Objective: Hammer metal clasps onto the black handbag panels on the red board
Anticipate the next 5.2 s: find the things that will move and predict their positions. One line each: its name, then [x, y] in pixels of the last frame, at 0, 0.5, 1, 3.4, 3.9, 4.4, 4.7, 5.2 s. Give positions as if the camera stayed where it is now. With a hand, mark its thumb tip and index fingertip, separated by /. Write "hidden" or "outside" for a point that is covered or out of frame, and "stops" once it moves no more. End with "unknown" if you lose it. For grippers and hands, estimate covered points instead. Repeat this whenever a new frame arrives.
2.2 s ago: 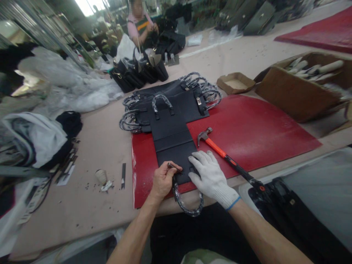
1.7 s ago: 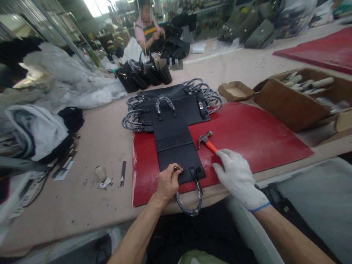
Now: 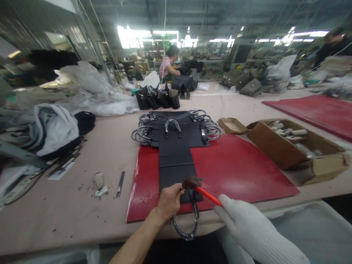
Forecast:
orange and black claw hammer: [223, 205] [221, 177] [231, 177] stops
black handbag panel with handles: [191, 134] [191, 134] [191, 134] [191, 134] [191, 134] [191, 134] [191, 134] [177, 137]
thin metal punch: [181, 190] [183, 186] [172, 178] [128, 182] stops
left hand: [180, 188]/[185, 189] [182, 188]/[186, 189] [174, 178]/[176, 181] unknown
right hand: [215, 202]/[218, 206] [210, 181]/[209, 173] [190, 195]/[186, 181] outside/[66, 256] [169, 202]/[162, 194] [222, 178]/[222, 170] [234, 175]/[234, 171] [237, 177]/[237, 170]

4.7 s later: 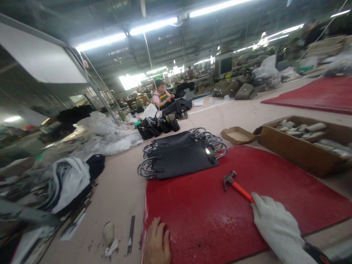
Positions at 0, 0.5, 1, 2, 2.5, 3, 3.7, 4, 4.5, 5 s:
black handbag panel with handles: [183, 160] [185, 161] [182, 179] [179, 229] [167, 247] [165, 236] [162, 215] [172, 195] [173, 191] [184, 187]
left hand: [164, 233]/[165, 225] [156, 175]/[158, 169] [158, 203]/[157, 207] outside outside outside/[111, 259] [115, 199]/[120, 202] [149, 171]/[152, 163] [163, 238]/[162, 228] [184, 242]/[171, 220]
right hand: [258, 202]/[256, 196] [262, 204]/[259, 194] [259, 202]/[258, 194] [257, 203]/[257, 195] [239, 212]/[228, 199] [233, 224]/[223, 219] [230, 241]/[222, 239] outside outside outside/[196, 255]

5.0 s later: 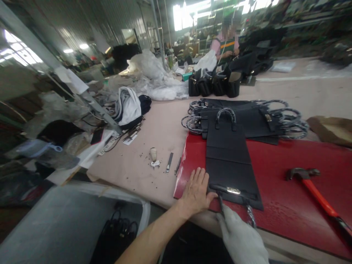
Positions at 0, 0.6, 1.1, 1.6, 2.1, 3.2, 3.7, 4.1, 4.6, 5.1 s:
tape-wrapped punch tool: [154, 156] [154, 156] [154, 156] [154, 156] [154, 156] [154, 153] [161, 158] stops
left hand: [217, 194]/[208, 173] [179, 217]/[180, 203] [169, 163]/[165, 163] [168, 166]/[164, 168] [173, 166]/[170, 166] [158, 156]/[153, 158] [161, 163]/[157, 163] [162, 164]/[157, 163] [171, 163]/[168, 163] [162, 158]/[160, 160]
right hand: [224, 216]/[220, 206] [256, 193]/[257, 187] [244, 199]/[246, 185] [245, 203]/[244, 188] [244, 202]/[243, 189] [245, 197]/[244, 187] [244, 201]/[244, 189] [246, 201]/[245, 189] [247, 200]/[246, 189] [246, 197]/[245, 187]

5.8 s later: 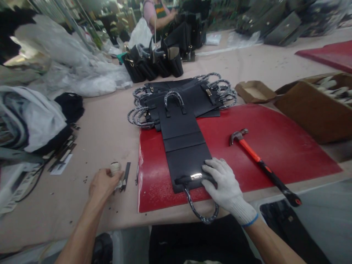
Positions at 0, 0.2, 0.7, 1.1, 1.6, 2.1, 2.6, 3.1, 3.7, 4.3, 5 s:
tape-wrapped punch tool: [116, 171] [116, 171] [115, 171] [123, 174] [140, 181] [142, 186] [154, 183] [160, 183] [162, 190] [164, 190] [165, 194]

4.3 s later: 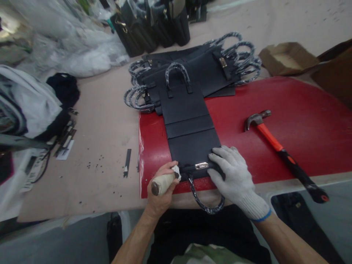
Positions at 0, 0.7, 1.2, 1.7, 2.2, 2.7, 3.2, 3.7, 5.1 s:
tape-wrapped punch tool: [164, 182] [166, 186] [164, 182] [166, 174] [163, 170] [164, 171] [161, 172] [166, 170] [173, 176]
left hand: [177, 178]/[174, 172] [178, 180]/[176, 175] [177, 177]/[175, 172] [178, 173]/[176, 169] [175, 171]/[173, 166] [175, 173]/[172, 168] [173, 173]/[170, 169] [175, 174]/[174, 169] [182, 178]/[181, 170]
right hand: [212, 166]/[209, 157] [212, 166]/[209, 156] [213, 166]/[209, 156] [213, 165]/[210, 156] [213, 166]/[210, 156] [214, 171]/[211, 161] [214, 170]/[211, 160] [214, 170]/[211, 161] [245, 180]/[245, 167]

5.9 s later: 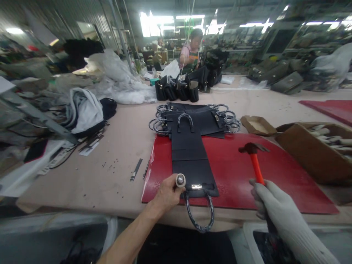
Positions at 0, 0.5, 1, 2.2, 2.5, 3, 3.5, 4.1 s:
orange and black claw hammer: [262, 191] [268, 208] hidden [242, 187] stops
tape-wrapped punch tool: [180, 180] [181, 179] [181, 180] [171, 183] [168, 183] [151, 175] [183, 181] [187, 183]
left hand: [182, 187]/[184, 184] [183, 187]/[184, 184] [182, 187]/[183, 185] [178, 188]/[177, 183] [176, 188]/[175, 183] [160, 174]/[158, 173] [192, 183]/[189, 179] [197, 186]/[194, 181]
right hand: [255, 181]/[251, 183] [241, 198]/[236, 199] unknown

